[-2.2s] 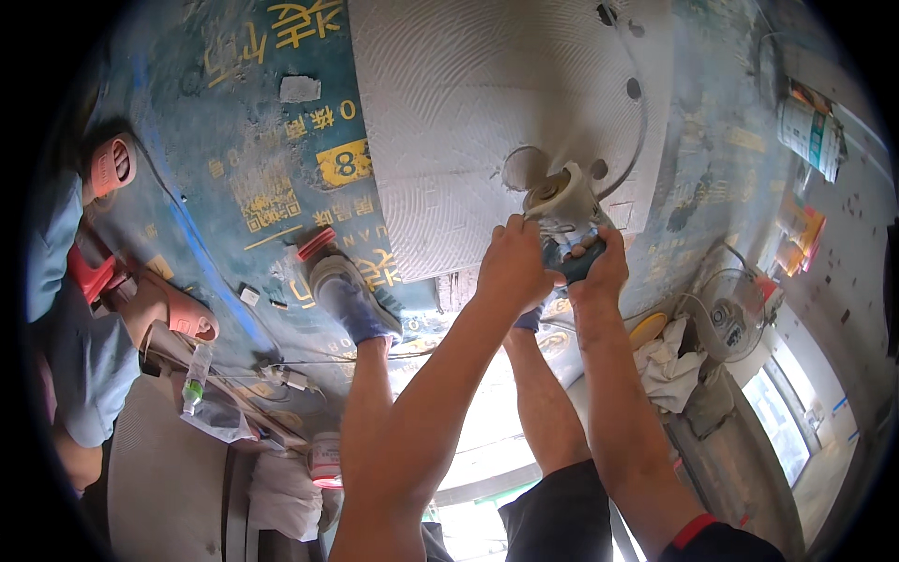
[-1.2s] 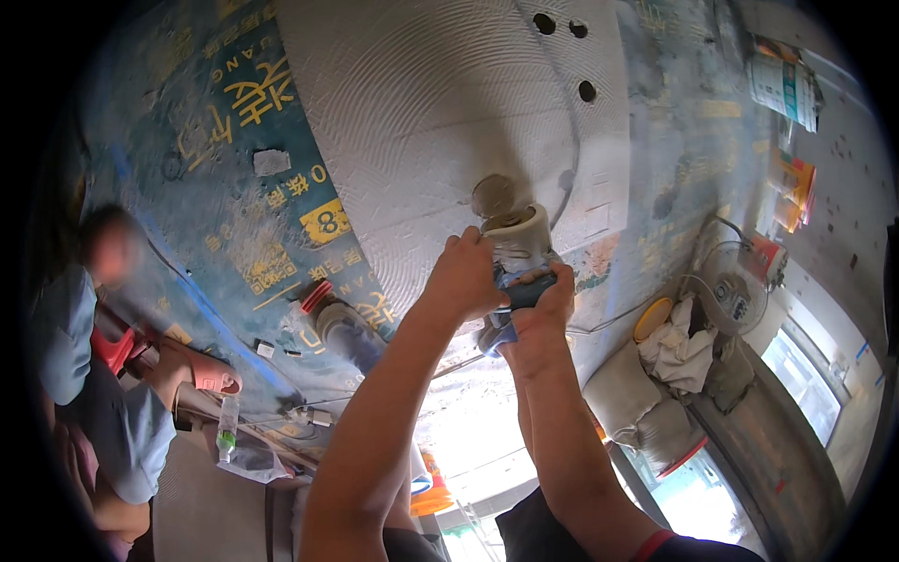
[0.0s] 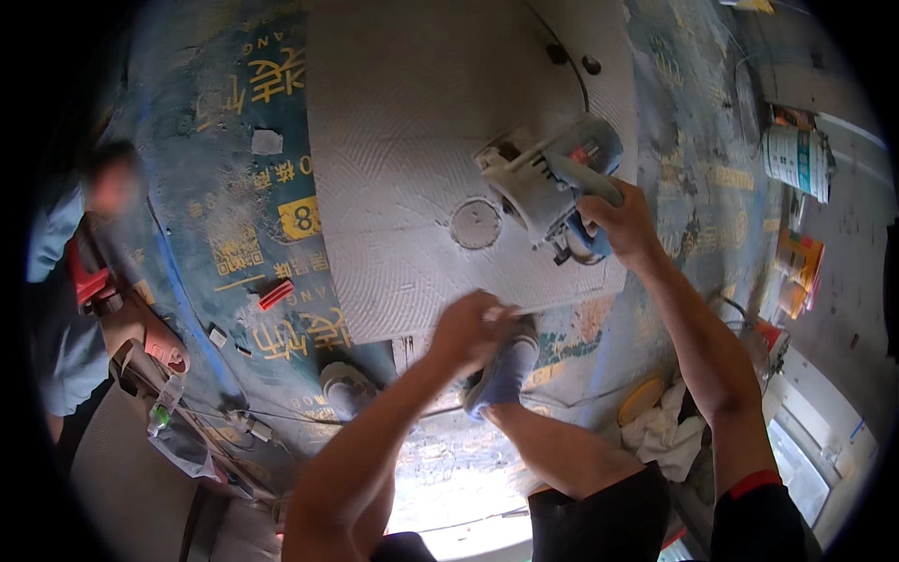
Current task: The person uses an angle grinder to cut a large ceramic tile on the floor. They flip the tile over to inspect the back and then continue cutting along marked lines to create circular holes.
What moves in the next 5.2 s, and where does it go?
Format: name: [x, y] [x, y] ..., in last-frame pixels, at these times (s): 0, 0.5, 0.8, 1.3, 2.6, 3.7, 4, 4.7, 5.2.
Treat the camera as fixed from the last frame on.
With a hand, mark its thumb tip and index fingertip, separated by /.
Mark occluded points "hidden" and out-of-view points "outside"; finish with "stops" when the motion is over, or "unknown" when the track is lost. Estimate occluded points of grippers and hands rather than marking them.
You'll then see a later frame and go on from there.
grey-blue corded handheld tile cutter: [555, 187] [543, 185] [546, 191] [552, 219] [529, 261] [508, 244] [498, 238] [504, 240] [513, 233]
left hand: [515, 313]/[501, 313] [589, 265]/[574, 266] [594, 260]/[571, 255] [585, 296]/[566, 272] [517, 360]/[509, 319] [491, 326]/[508, 305] [488, 325]/[496, 295] [516, 327]/[512, 293] [544, 316]/[529, 281]
right hand: [582, 201]/[577, 201] [573, 208]/[570, 205] [567, 208]/[567, 208] [570, 230]/[567, 231] [567, 275]/[563, 275] [552, 276]/[542, 281] [543, 266]/[535, 271] [540, 261]/[533, 272] [542, 254]/[534, 247]

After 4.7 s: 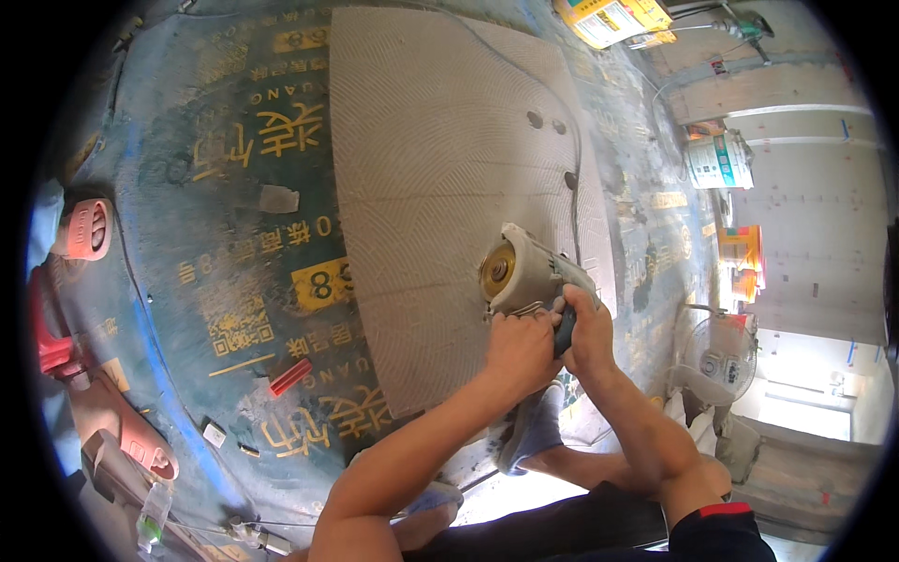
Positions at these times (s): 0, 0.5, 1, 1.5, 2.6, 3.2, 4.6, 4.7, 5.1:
grey-blue corded handheld tile cutter: [531, 281] [535, 275] [532, 261] [517, 251] [523, 225] [522, 181] hidden hidden [732, 476]
left hand: [557, 358]/[546, 328] [573, 344]/[553, 317] [587, 316]/[562, 300] [601, 296]/[563, 274] [635, 227]/[583, 213] [642, 223]/[575, 204] outside/[443, 2] outside/[330, 3] [226, 234]/[242, 208]
right hand: [571, 288]/[565, 300] [569, 283]/[557, 282] [569, 273]/[559, 271] [565, 262]/[554, 253] [581, 227]/[564, 214] [589, 193]/[576, 182] unknown

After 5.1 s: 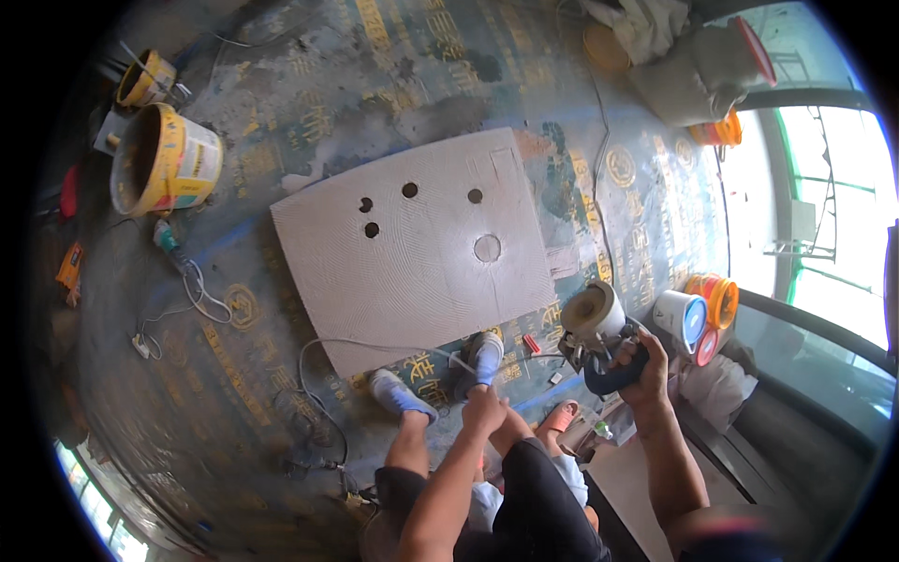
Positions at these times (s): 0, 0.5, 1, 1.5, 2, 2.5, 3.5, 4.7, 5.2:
grey-blue corded handheld tile cutter: [600, 334] [524, 265] [498, 251] [499, 256] [503, 253] [505, 245] [499, 233] [510, 215] [517, 226]
left hand: [504, 396]/[491, 391] [522, 310]/[511, 294] [507, 297]/[511, 269] [503, 300]/[489, 287] [513, 285]/[498, 280] [525, 287]/[511, 279] [551, 283]/[532, 266] [553, 266]/[535, 249] [548, 272]/[530, 260]
right hand: [643, 330]/[636, 335] [549, 277]/[549, 273] [526, 272]/[520, 267] [517, 272]/[516, 265] [525, 267]/[521, 262] [528, 261]/[526, 256] [534, 250]/[525, 239] [536, 232]/[534, 227] [535, 242]/[535, 238]

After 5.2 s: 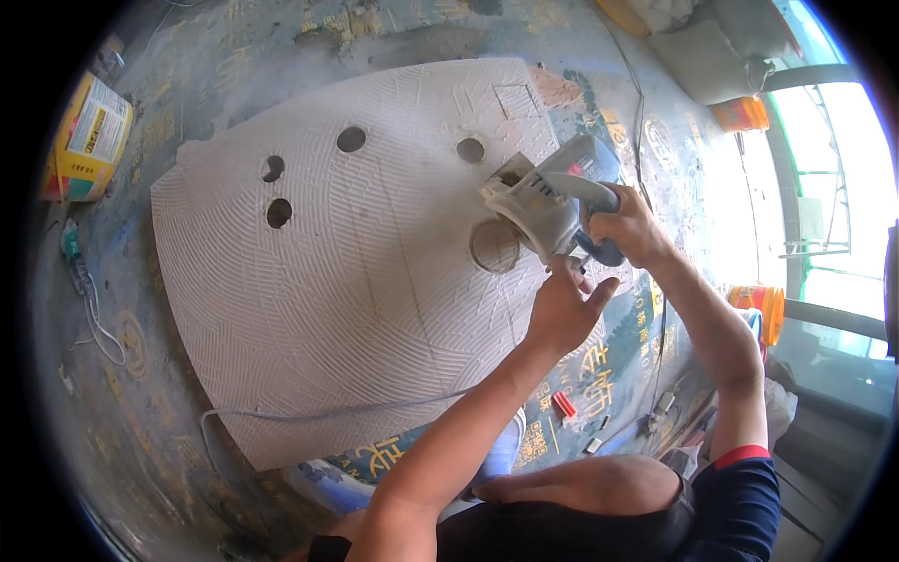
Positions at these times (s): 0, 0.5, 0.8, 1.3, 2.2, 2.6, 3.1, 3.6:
grey-blue corded handheld tile cutter: [553, 201] [568, 226] [570, 237] [560, 256] [546, 276] [542, 289] [530, 262] [520, 251]
left hand: [615, 286]/[574, 268] [607, 306]/[562, 284] [606, 318]/[556, 286] [602, 342]/[548, 290] [550, 324]/[544, 314] [542, 308]/[543, 312] [534, 314]/[530, 298] [522, 302]/[520, 290]
right hand: [594, 227]/[591, 221] [591, 241]/[588, 240] [590, 247]/[586, 245] [588, 267]/[584, 273] [587, 281]/[585, 282] [588, 288]/[583, 298] [579, 283]/[567, 282] [560, 268]/[554, 266]

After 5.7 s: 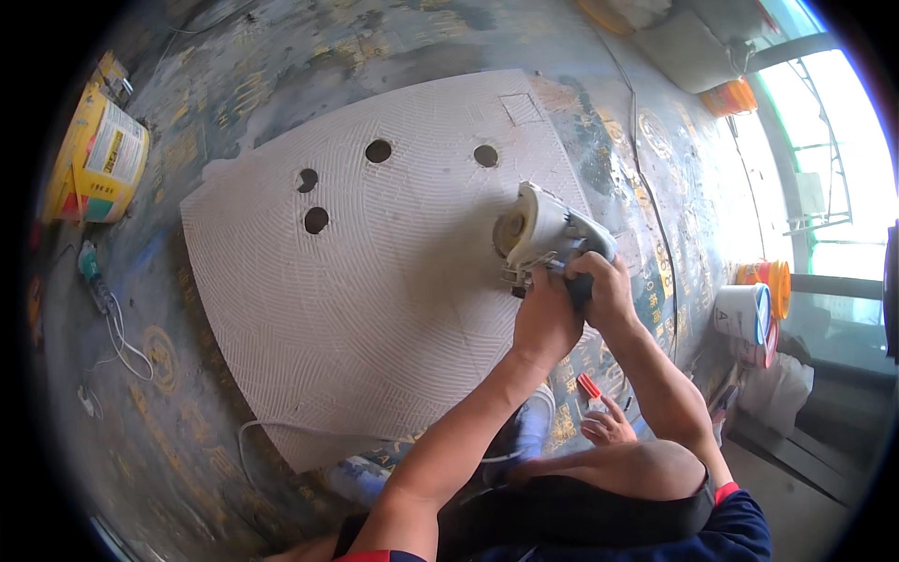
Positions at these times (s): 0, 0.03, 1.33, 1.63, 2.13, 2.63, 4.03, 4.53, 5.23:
grey-blue corded handheld tile cutter: [551, 243] [552, 244] [544, 240] [543, 240] [547, 232] [543, 217] [552, 176] [555, 183] [578, 213]
left hand: [573, 305]/[558, 279] [574, 306]/[559, 280] [576, 304]/[560, 290] [586, 296]/[564, 280] [592, 287]/[582, 271] [613, 275]/[588, 243] [624, 230]/[590, 211] [628, 240]/[591, 221] [620, 279]/[600, 254]
right hand: [577, 264]/[574, 263] [579, 263]/[576, 263] [581, 231]/[575, 242] [579, 231]/[574, 240] [578, 227]/[576, 241] [575, 220]/[571, 225] [590, 186]/[585, 190] [585, 193]/[587, 201] [587, 211]/[587, 221]

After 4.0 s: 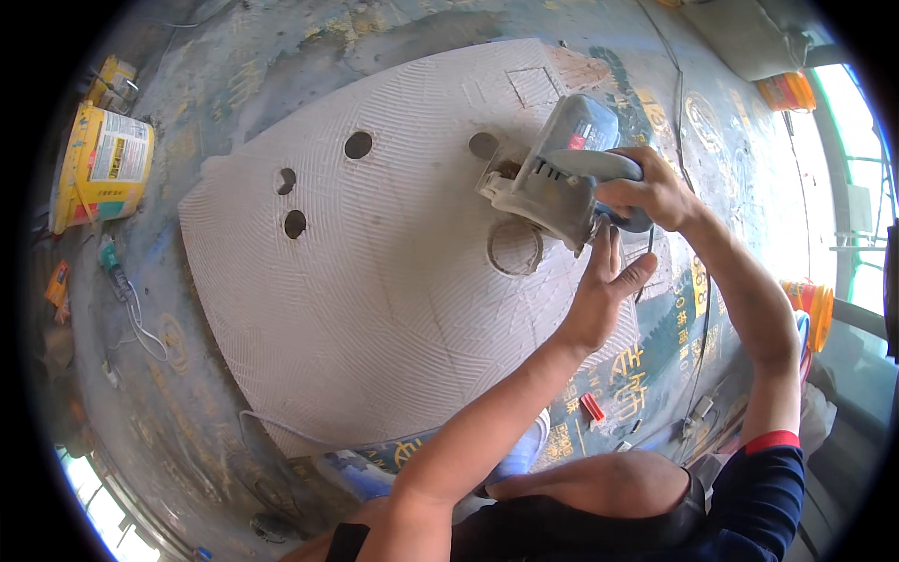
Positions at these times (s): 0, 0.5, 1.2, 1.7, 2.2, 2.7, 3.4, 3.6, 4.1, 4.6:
grey-blue corded handheld tile cutter: [559, 174] [562, 183] [590, 223] [586, 256] [566, 278] [586, 291] [707, 388] [714, 386] [634, 357] [571, 308]
left hand: [645, 254]/[609, 218] [647, 268]/[609, 230] [632, 312]/[615, 273] [618, 349]/[601, 320] [583, 357]/[575, 336] [582, 372]/[583, 351] [667, 473]/[681, 448] [673, 463]/[690, 438] [619, 426]/[622, 397] [562, 383]/[559, 350]
right hand: [604, 193]/[601, 195] [597, 202]/[602, 210] [599, 225]/[600, 236] [602, 239]/[599, 249] [604, 264]/[602, 273] [641, 302]/[636, 302] [753, 423]/[742, 424] [747, 414]/[738, 414] [674, 374]/[673, 370] [605, 327]/[604, 326]

